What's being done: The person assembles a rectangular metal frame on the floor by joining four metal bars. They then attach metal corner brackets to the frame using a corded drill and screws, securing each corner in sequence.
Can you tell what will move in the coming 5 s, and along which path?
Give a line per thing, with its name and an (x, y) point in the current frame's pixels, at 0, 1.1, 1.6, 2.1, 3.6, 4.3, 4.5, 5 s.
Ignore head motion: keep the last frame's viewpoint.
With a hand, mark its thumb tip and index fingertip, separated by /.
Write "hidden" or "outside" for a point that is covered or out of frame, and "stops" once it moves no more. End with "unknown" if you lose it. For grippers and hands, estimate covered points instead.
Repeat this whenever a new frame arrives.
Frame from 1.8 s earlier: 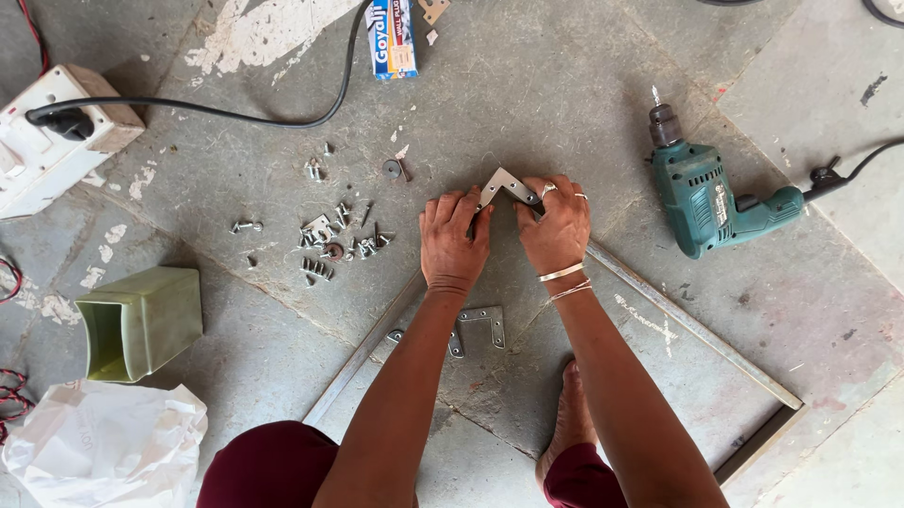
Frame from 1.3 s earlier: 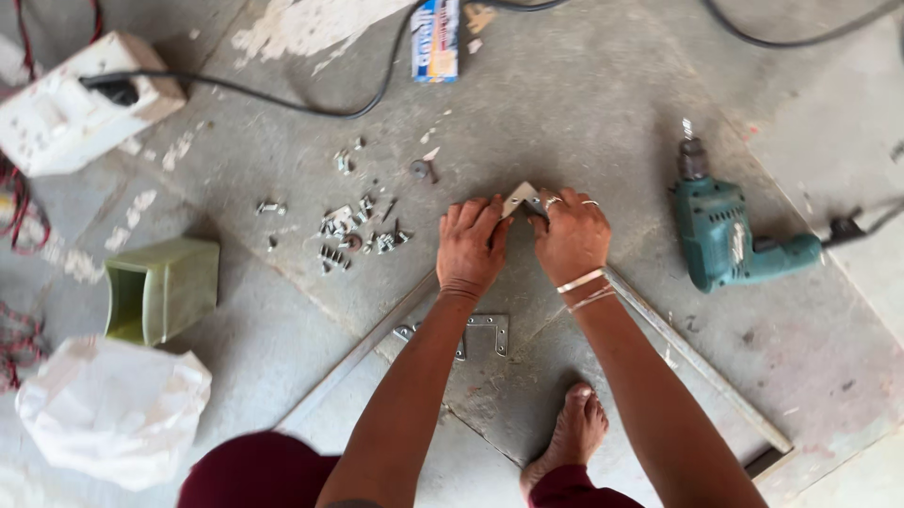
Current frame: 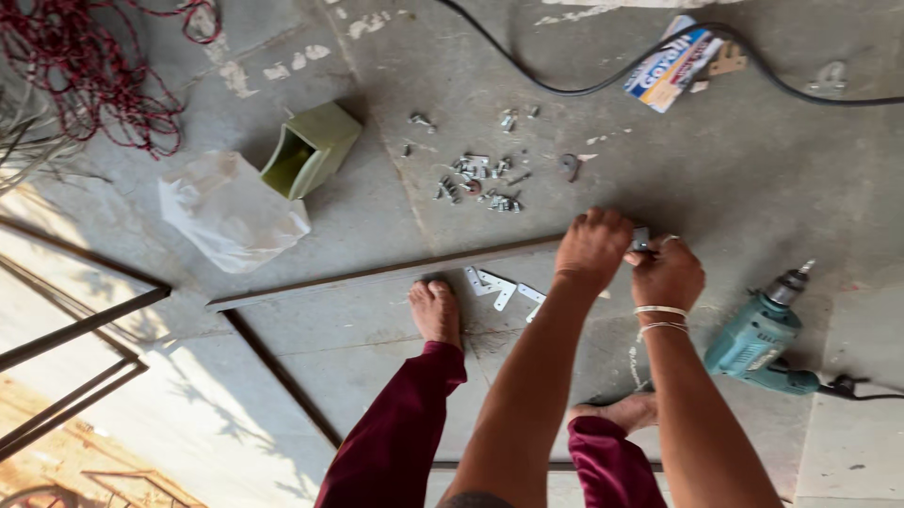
teal corded drill: (756, 336) (756, 336) (756, 336) (756, 336) (756, 336) (751, 333) (740, 333) (736, 392)
left hand: (621, 240)/(622, 229) (608, 244)/(609, 218) (604, 240)/(605, 221) (604, 239)/(605, 220) (604, 241)/(600, 217) (491, 181)/(482, 169) (506, 162)/(499, 156) (512, 182)/(505, 180)
right hand: (631, 249)/(649, 249) (625, 248)/(645, 237) (622, 251)/(639, 242) (618, 244)/(635, 232) (616, 245)/(642, 234) (722, 373)/(782, 345) (716, 375)/(774, 344) (702, 448)/(767, 408)

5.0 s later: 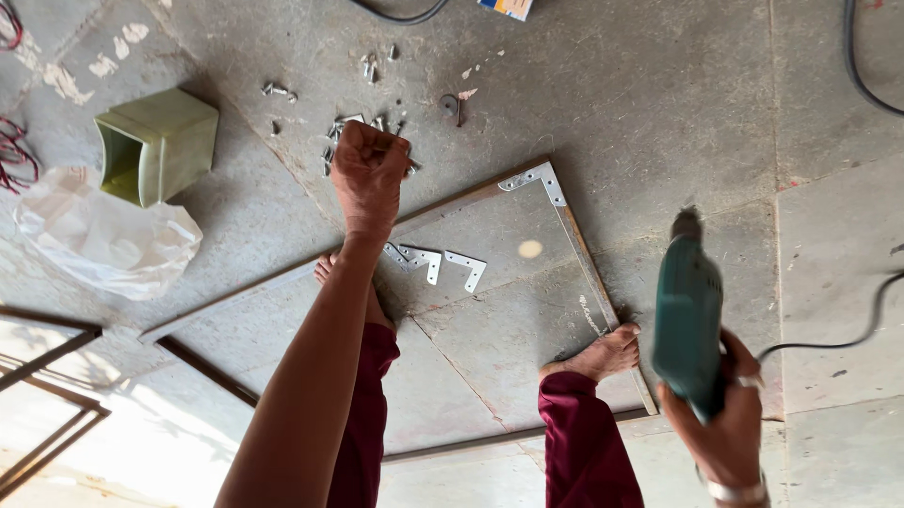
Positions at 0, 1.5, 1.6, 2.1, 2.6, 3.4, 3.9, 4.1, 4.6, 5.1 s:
teal corded drill: (689, 322) (576, 391) (575, 351) (569, 307) (569, 300) (556, 293) (576, 282) (571, 286) (560, 283) (554, 278)
small silver screw: hidden (525, 237) (536, 216) (537, 192) (535, 188) (542, 191) (540, 182) (539, 183) (535, 181) (532, 180)
left hand: (402, 141)/(394, 140) (517, 232)/(524, 238) (527, 215)/(531, 221) (530, 195)/(530, 195) (524, 191)/(522, 189) (525, 192)/(523, 170) (526, 185)/(528, 176) (526, 188)/(528, 170) stops
right hand: (661, 387)/(721, 333) (572, 426)/(602, 359) (577, 404)/(612, 340) (573, 366)/(609, 301) (573, 358)/(613, 292) (559, 350)/(594, 265) (603, 349)/(604, 253) (602, 355)/(610, 258) (560, 353)/(593, 253) (554, 353)/(583, 244)

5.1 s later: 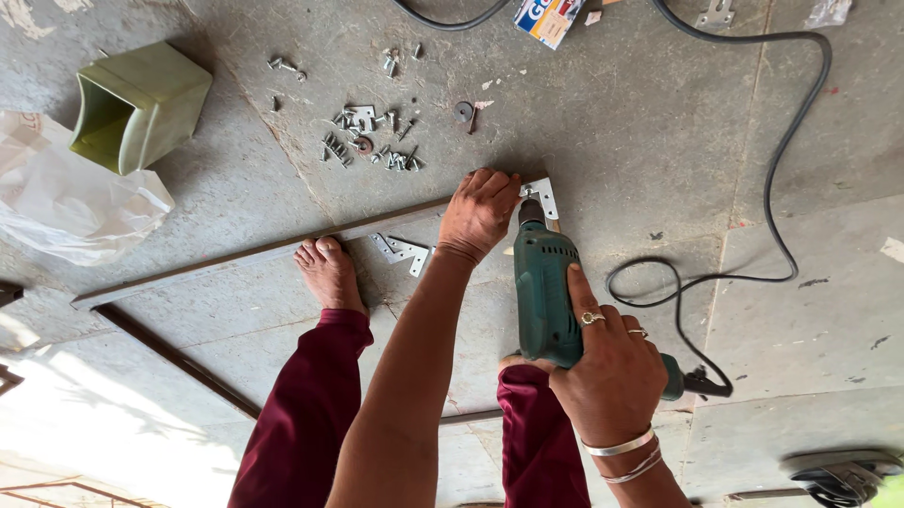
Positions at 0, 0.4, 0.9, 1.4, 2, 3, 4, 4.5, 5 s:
teal corded drill: (547, 291) (560, 284) (657, 368) (656, 370) (637, 354) (578, 350) (565, 358) (559, 333) (553, 329)
L-shaped metal corner bracket: (541, 189) (541, 188) (551, 209) (547, 199) (541, 187) stops
small silver screw: hidden hidden hidden hidden hidden (472, 200) (507, 229) (530, 214) (527, 215)
left hand: (515, 198)/(518, 178) (515, 194)/(518, 180) (519, 213)/(550, 184) (532, 204)/(526, 203) (398, 131)/(400, 123) (465, 190)/(474, 196) (513, 223)/(521, 227) (530, 218)/(533, 219) (530, 219)/(531, 226)
right hand: (536, 356)/(577, 263) (582, 332)/(597, 258) (606, 419)/(643, 381) (612, 418)/(645, 383) (596, 409)/(630, 364) (557, 414)/(599, 354) (560, 403)/(606, 355) (555, 383)/(596, 334) (546, 377)/(590, 329)

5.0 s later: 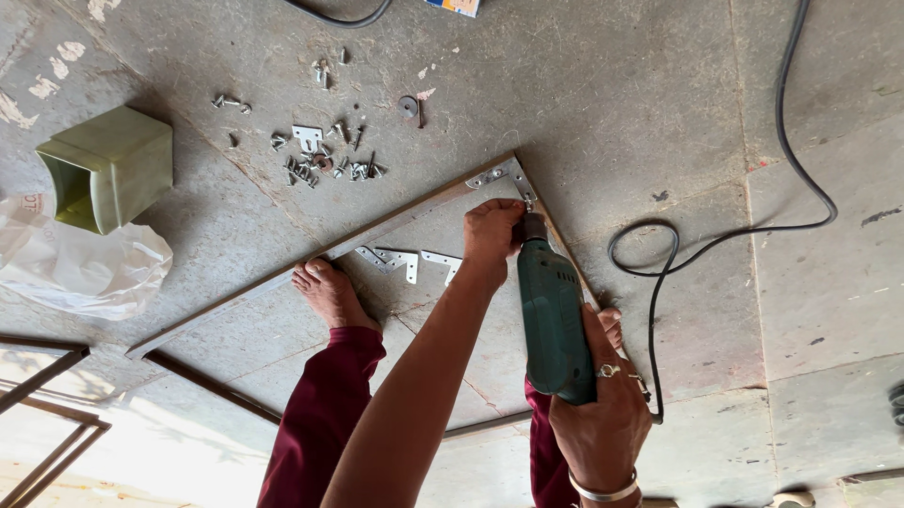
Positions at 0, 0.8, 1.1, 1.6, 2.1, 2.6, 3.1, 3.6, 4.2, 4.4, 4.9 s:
teal corded drill: (554, 317) (534, 318) (546, 308) (551, 309) (536, 331) (546, 336) (545, 338) (522, 335) (512, 312) stops
left hand: (522, 204)/(526, 211) (556, 253)/(547, 273) (563, 245)/(547, 262) (472, 213)/(469, 231) (336, 145)/(324, 149) (447, 199)/(456, 196) (460, 185)/(470, 191) (472, 197)/(481, 199) stops
right hand: (555, 371)/(593, 312) (551, 386)/(571, 296) (558, 368)/(577, 279) (568, 371)/(585, 294) (543, 385)/(572, 323) (548, 400)/(586, 330) (546, 402)/(585, 334) (544, 394)/(560, 326) (521, 365)/(543, 302) (530, 365)/(543, 302) (529, 365)/(539, 299)

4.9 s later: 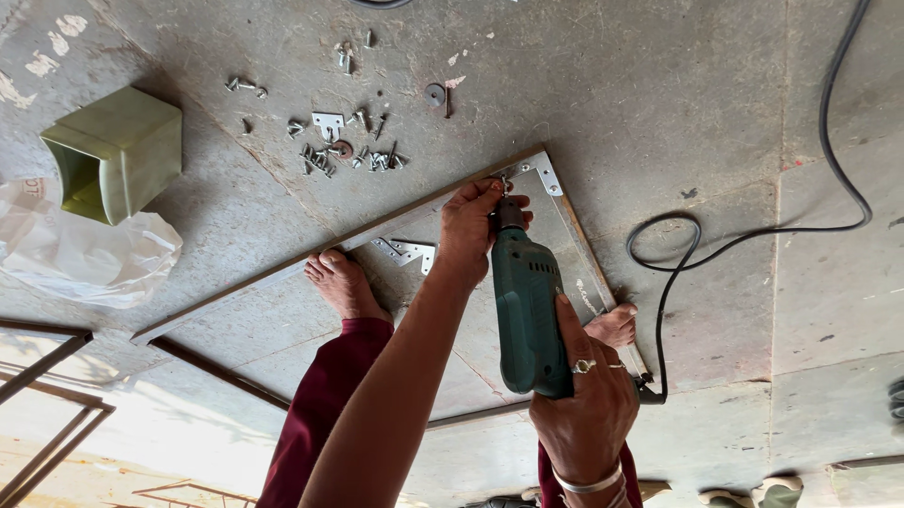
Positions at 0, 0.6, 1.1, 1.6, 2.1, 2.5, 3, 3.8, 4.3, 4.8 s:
teal corded drill: (530, 310) (509, 301) (518, 301) (520, 291) (551, 330) (568, 332) (582, 336) (583, 332) (604, 329) (604, 333)
small silver screw: hidden hidden hidden hidden hidden hidden hidden (399, 178) (493, 181) (491, 202)
left hand: (495, 183)/(506, 187) (533, 253)/(527, 269) (537, 248)/(528, 265) (537, 235)/(539, 253) (379, 173)/(371, 173) (375, 151)/(367, 153) (374, 154)/(371, 153) (413, 186)/(409, 185) (494, 179)/(517, 195) (510, 193)/(520, 207)
right hand: (551, 363)/(567, 300) (527, 374)/(548, 287) (525, 368)/(562, 288) (549, 353)/(563, 269) (568, 381)/(585, 319) (584, 392)/(605, 333) (597, 398)/(625, 332) (593, 394)/(624, 328) (594, 407)/(632, 341) (602, 410)/(633, 341)

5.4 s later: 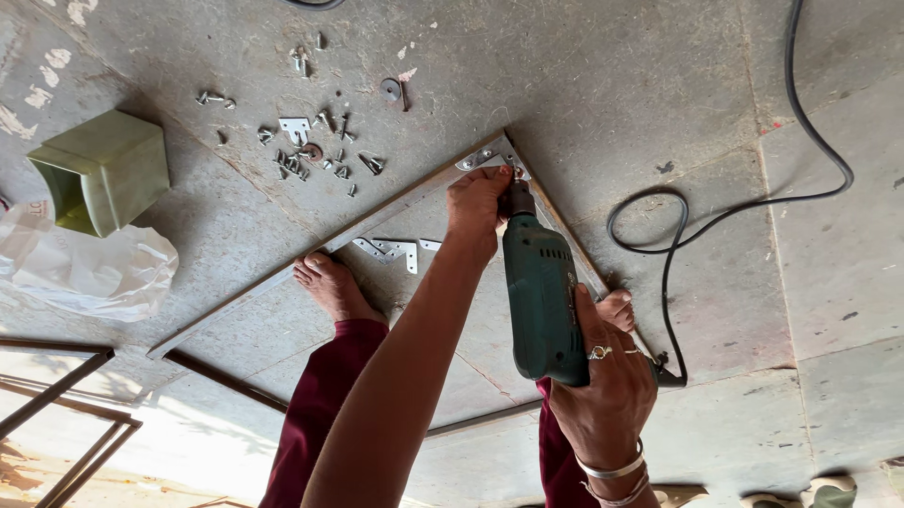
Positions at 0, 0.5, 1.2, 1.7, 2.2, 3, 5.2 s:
teal corded drill: (544, 296) (545, 289) (523, 286) (522, 277) (526, 262) (613, 435) hidden
handful of silver screws: (291, 165) (291, 165) (291, 165) (291, 165) (291, 165) (295, 143) (525, 315)
left hand: (508, 167)/(509, 173) (503, 168)/(504, 174) (551, 214)/(523, 231) (549, 210)/(528, 226) (538, 186)/(546, 211) (331, 174)/(296, 129) (370, 228)/(369, 204)
right hand: (535, 346)/(581, 291) (539, 339)/(583, 280) (544, 361)/(566, 267) (553, 352)/(563, 258) (559, 323)/(561, 237) (606, 467)/(633, 400) unknown

